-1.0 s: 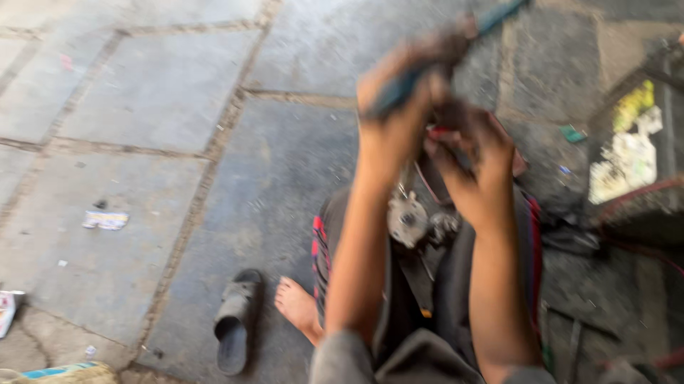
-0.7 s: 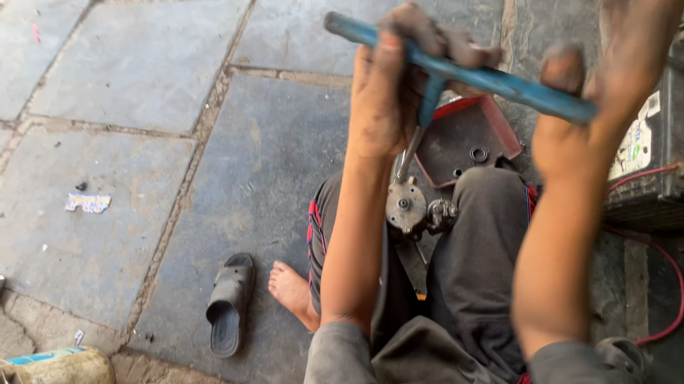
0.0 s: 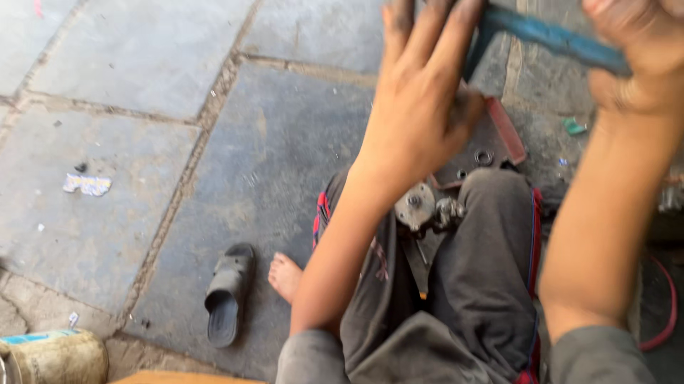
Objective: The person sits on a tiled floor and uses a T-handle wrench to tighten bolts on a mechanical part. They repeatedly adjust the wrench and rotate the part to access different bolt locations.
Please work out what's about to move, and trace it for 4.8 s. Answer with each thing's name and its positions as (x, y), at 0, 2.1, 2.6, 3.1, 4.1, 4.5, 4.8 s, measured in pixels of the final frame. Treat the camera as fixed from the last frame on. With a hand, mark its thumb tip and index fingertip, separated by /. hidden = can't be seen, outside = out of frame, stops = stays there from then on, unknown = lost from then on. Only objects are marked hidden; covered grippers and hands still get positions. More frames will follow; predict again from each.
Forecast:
blue T-handle wrench: (489, 23) (450, 75) (403, 166) (413, 231) (439, 167) (405, 176) (391, 160)
grey metal starter motor: (419, 206) (435, 211) (424, 249) stops
left hand: (479, 85)/outside (425, 195)/(402, 168) (429, 227)/(349, 151) (463, 215)/(458, 219) (319, 160)/(355, 214) (295, 78)/(321, 151) (272, 124)/(288, 67)

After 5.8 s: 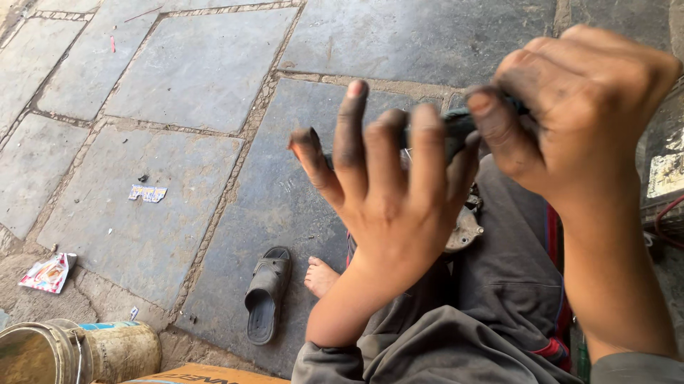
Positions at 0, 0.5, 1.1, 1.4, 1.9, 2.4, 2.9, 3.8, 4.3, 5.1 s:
blue T-handle wrench: (457, 124) (467, 139) (452, 141) (466, 142) (484, 136) (428, 111) (410, 135) (417, 135) (429, 133) (437, 135)
left hand: (458, 135)/(415, 107) (473, 101)/(447, 103) (479, 141)/(448, 100) (468, 133)/(442, 102) (538, 151)/(501, 97) (521, 61)/(453, 71) (450, 94)/(412, 117) (419, 103)/(391, 131) (452, 84)/(418, 126) (474, 71)/(424, 110)
right hand: (466, 103)/(513, 94) (490, 124)/(520, 134) (461, 198)/(492, 123) (445, 165)/(450, 119) (351, 309)/(436, 284) (363, 243)/(357, 229) (397, 207)/(403, 215) (458, 234)/(453, 231) (456, 233)/(437, 222) (501, 212)/(447, 187)

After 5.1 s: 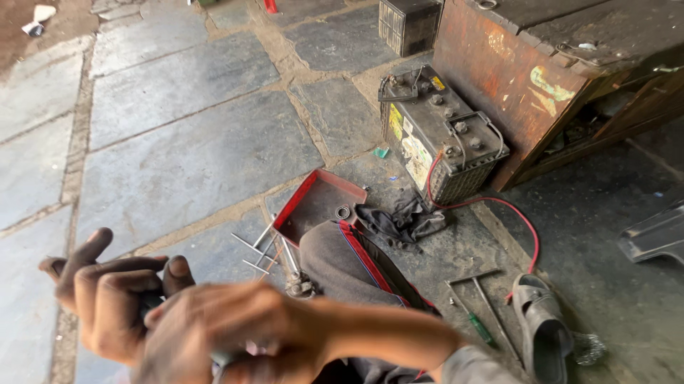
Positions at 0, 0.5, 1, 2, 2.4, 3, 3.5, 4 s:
blue T-handle wrench: (160, 315) (191, 323) (174, 326) (139, 346) (122, 350) (231, 310) (138, 366) (188, 320)
left hand: (169, 243)/(157, 287) (204, 264)/(161, 256) (177, 332)/(140, 326) (158, 352)/(138, 354) (168, 358)/(153, 364) (294, 301)/(269, 318) (191, 335)/(148, 323) (206, 332)/(219, 294)
right hand: (233, 347)/(197, 349) (132, 273)/(134, 279) (106, 289)/(99, 306) (64, 295)/(67, 296) (69, 283)/(83, 274) (235, 291)/(196, 242) (232, 344)/(228, 342) (245, 321)/(257, 319)

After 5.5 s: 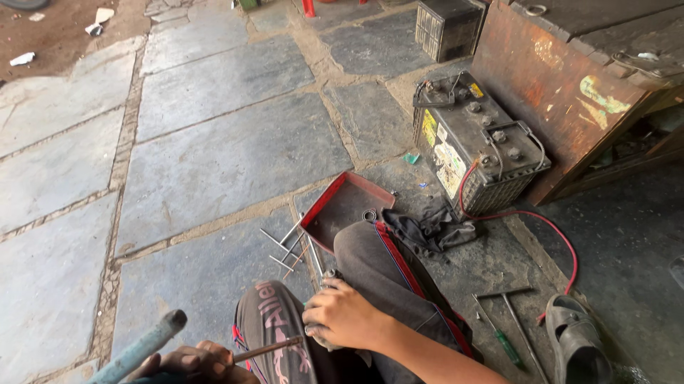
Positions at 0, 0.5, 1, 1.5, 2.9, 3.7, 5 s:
blue T-handle wrench: (134, 361) (139, 353) (155, 326) (220, 263) (316, 213) (336, 301) (298, 207)
left hand: (147, 378)/(168, 350) (162, 371)/(172, 346) (179, 337)/(181, 321) (235, 291)/(234, 264) (315, 253)/(315, 235) (330, 283)/(341, 277) (296, 261)/(290, 209)
right hand: (310, 337)/(308, 323) (309, 339)/(306, 330) (315, 330)/(297, 324) (331, 304)/(315, 303) (351, 265)/(344, 266) (321, 318)/(313, 318) (311, 290)/(282, 187)

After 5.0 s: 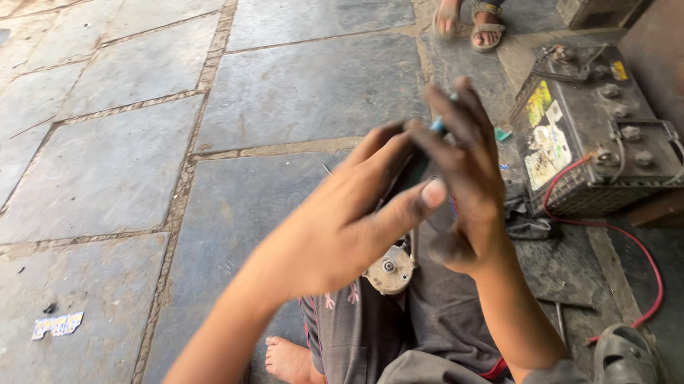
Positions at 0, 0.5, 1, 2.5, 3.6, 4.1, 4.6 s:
blue T-handle wrench: (430, 144) (464, 187) (453, 164) (408, 193) (335, 180) (544, 99) (186, 160)
left hand: (420, 199)/(410, 146) (476, 204)/(468, 132) (608, 227)/(523, 159) (358, 261)/(405, 249) (415, 179)/(398, 168) (452, 132)/(455, 132) (142, 186)/(136, 195)
right hand: (422, 234)/(415, 118) (459, 238)/(488, 150) (487, 103)/(456, 157) (421, 217)/(413, 244) (380, 224)/(372, 247) (433, 221)/(427, 223) (450, 264)/(447, 244)

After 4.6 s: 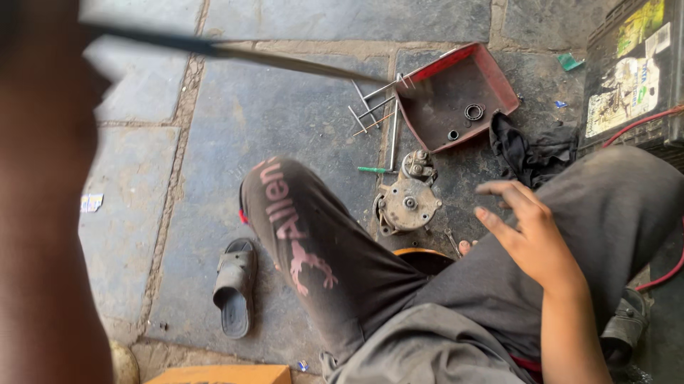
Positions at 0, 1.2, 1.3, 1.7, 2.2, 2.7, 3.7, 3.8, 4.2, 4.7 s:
blue T-handle wrench: (182, 45) (277, 155) stops
left hand: (123, 75)/(119, 87) (258, 166)/(248, 145) (332, 194)/(308, 153) (409, 240)/(378, 180) (431, 220)/(382, 194) (437, 213)/(385, 194) (429, 214)/(378, 192) (429, 213)/(378, 193) (424, 209)/(377, 193) (420, 206)/(376, 192)
right hand: (478, 212)/(480, 190) (442, 185)/(441, 160) (413, 162)/(417, 144) (408, 172)/(414, 148) (417, 152)/(405, 151) (419, 150)/(405, 151) (417, 197)/(429, 166) (415, 197)/(428, 165) (401, 210)/(427, 167) (400, 209)/(425, 169)

